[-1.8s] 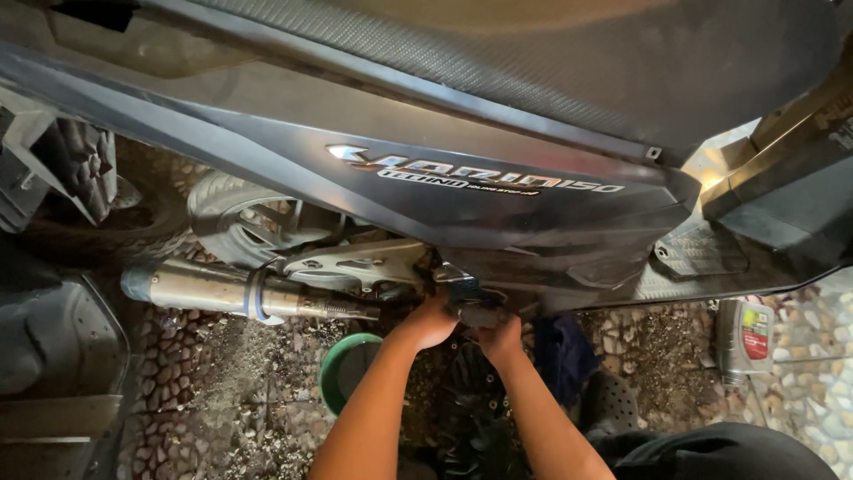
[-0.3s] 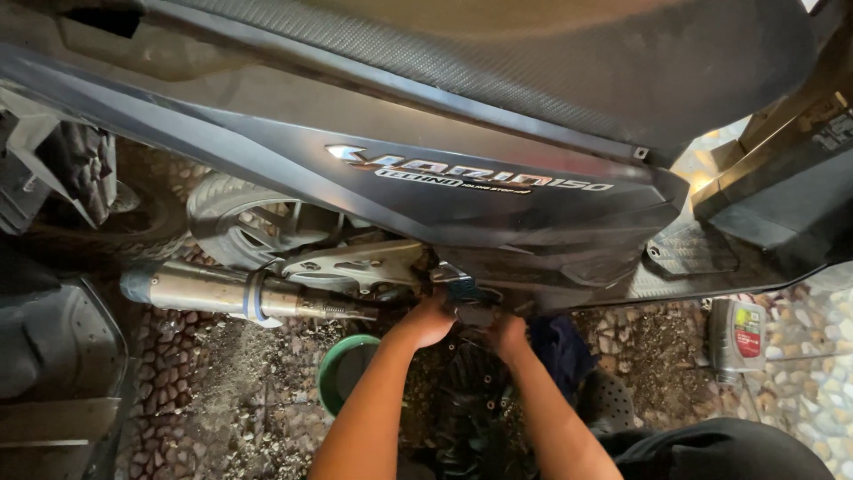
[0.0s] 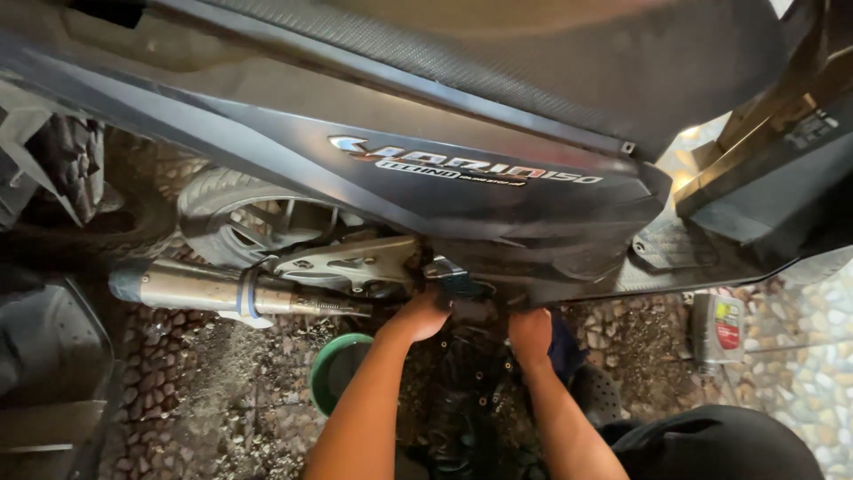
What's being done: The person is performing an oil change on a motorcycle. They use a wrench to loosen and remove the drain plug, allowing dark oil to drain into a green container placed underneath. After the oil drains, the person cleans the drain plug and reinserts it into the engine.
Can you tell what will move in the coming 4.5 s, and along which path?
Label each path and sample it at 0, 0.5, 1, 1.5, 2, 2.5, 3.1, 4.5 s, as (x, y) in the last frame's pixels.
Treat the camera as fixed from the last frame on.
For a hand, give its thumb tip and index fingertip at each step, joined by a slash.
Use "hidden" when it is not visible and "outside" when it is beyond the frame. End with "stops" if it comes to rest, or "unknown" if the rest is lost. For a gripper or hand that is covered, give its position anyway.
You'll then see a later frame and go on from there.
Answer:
right hand: (516, 314)/(522, 319) (508, 292)/(490, 281) (473, 320)/(480, 301) (517, 305)/(522, 289) (486, 313)/(487, 306) (502, 289)/(486, 278) (506, 318)/(507, 315) (516, 281)/(508, 274)

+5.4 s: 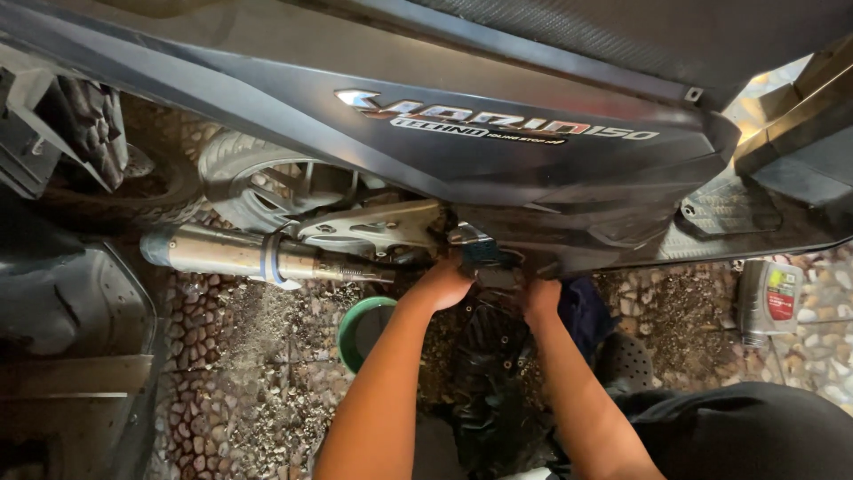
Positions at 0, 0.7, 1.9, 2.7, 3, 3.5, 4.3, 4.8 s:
small metal wrench: hidden hidden hidden (499, 357) (492, 361) (495, 395) (504, 367) (520, 307)
left hand: (475, 268)/(467, 245) (475, 271)/(470, 254) (481, 273)/(475, 256) (435, 284)/(427, 261) (443, 311)/(427, 274) (402, 338)/(386, 301) (387, 375)/(372, 326) (384, 389)/(372, 336)
right hand: (524, 271)/(526, 261) (539, 275)/(540, 268) (559, 287)/(547, 296) (497, 357)/(506, 368) (491, 366)/(501, 368) (493, 401)/(502, 398) (503, 369)/(498, 365) (542, 279)/(531, 287)

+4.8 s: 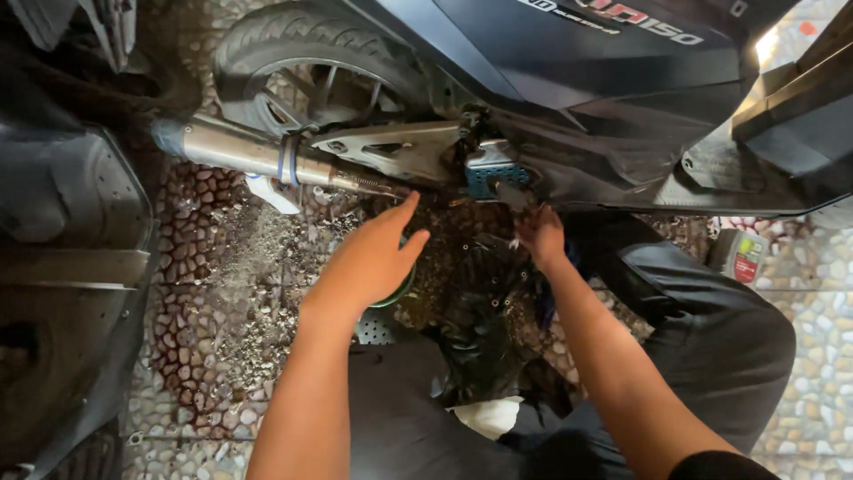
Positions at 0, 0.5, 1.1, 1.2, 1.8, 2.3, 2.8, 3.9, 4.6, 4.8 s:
small metal wrench: (521, 235) (525, 229) (548, 222) (543, 225) (516, 234) (528, 230) (540, 225) hidden (524, 226) (515, 225)
left hand: (424, 235)/(413, 190) (441, 240)/(432, 194) (443, 246)/(436, 201) stops
right hand: (546, 208)/(535, 216) (536, 211)/(533, 209) (552, 211)/(554, 215) (551, 213)/(541, 221) (536, 214)/(526, 213) (555, 213)/(567, 207) (545, 210)/(535, 217) (527, 212)/(518, 208) (549, 202)/(538, 218) (543, 206)/(526, 206)

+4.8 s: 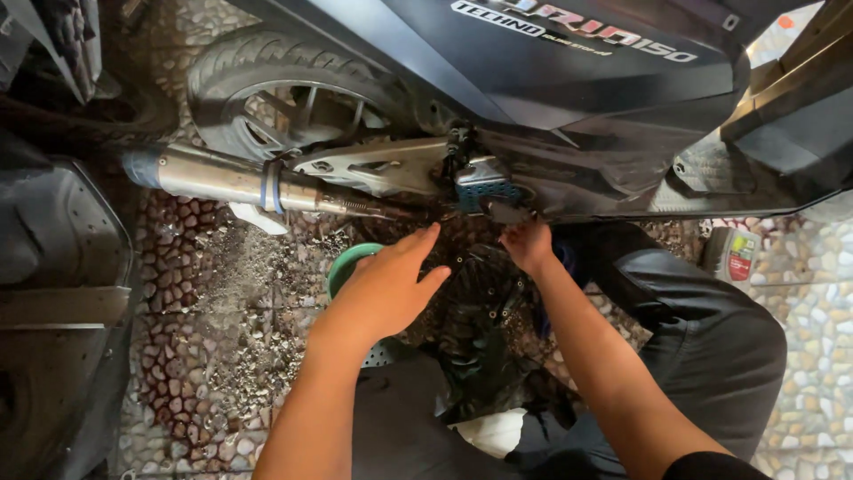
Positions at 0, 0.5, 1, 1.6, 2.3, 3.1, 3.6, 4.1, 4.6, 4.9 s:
small metal wrench: (509, 232) hidden hidden (511, 233) hidden hidden hidden (532, 252) (525, 255) (532, 255)
blue perforated metal cover: (486, 192) (486, 192) (486, 192) (486, 192) (486, 192) (486, 192) (492, 210) stops
left hand: (443, 273)/(431, 223) (445, 274)/(432, 224) (447, 277)/(435, 228) (448, 274)/(435, 225) (445, 280)/(432, 231) (463, 259)/(454, 228) (489, 224)/(475, 206) (474, 215)/(468, 199) (470, 204)/(464, 208) (472, 210)/(461, 207)
right hand: (536, 211)/(519, 213) (535, 211)/(523, 213) (555, 219)/(539, 237) (539, 209)/(516, 217) (551, 219)/(563, 218) (543, 210)/(544, 201) (543, 227)/(550, 209) (537, 230)/(531, 222) (544, 230)/(537, 218) (539, 231)/(545, 217)

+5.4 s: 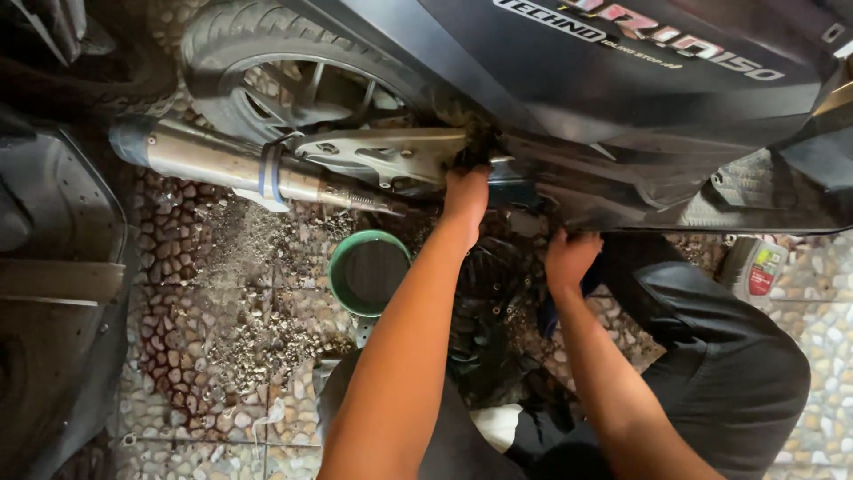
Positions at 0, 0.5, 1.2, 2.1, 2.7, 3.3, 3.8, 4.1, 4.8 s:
left hand: (483, 165)/(460, 165) (470, 165)/(470, 166) (469, 164)/(466, 162) (472, 161)/(467, 158) (472, 161)/(469, 160) (471, 158)/(465, 155) (471, 157)/(468, 156) (472, 155)/(459, 155) (476, 148)/(472, 149)
right hand: (563, 227)/(577, 216) (547, 217)/(536, 208) (551, 220)/(542, 210) (563, 226)/(555, 225) (534, 226)/(541, 214) (564, 226)/(568, 223) (537, 224)/(541, 215) (558, 218)/(567, 208) (559, 213)/(550, 209)

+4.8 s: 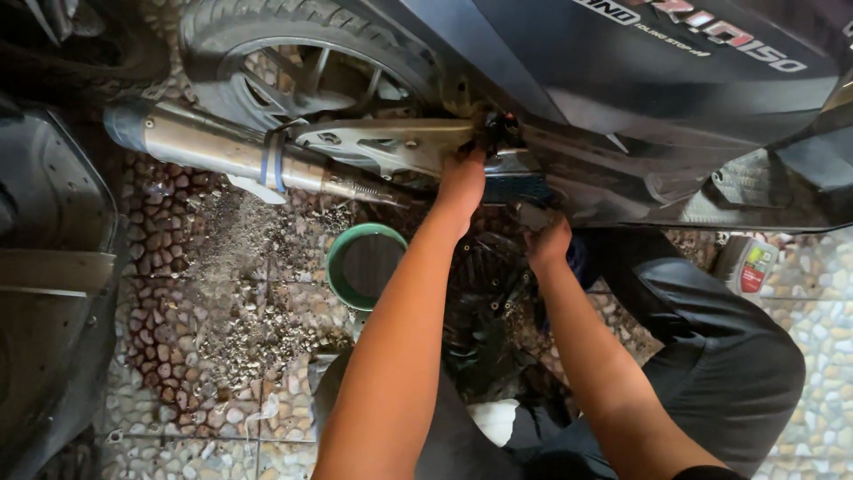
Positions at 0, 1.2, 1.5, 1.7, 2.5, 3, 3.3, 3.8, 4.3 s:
right hand: (556, 209)/(547, 205) (559, 209)/(549, 218) (553, 207)/(542, 202) (546, 215)/(552, 202) (545, 204)/(536, 201) (555, 212)/(573, 204) (561, 211)/(550, 217) (558, 209)/(555, 216) (545, 218)/(540, 220)

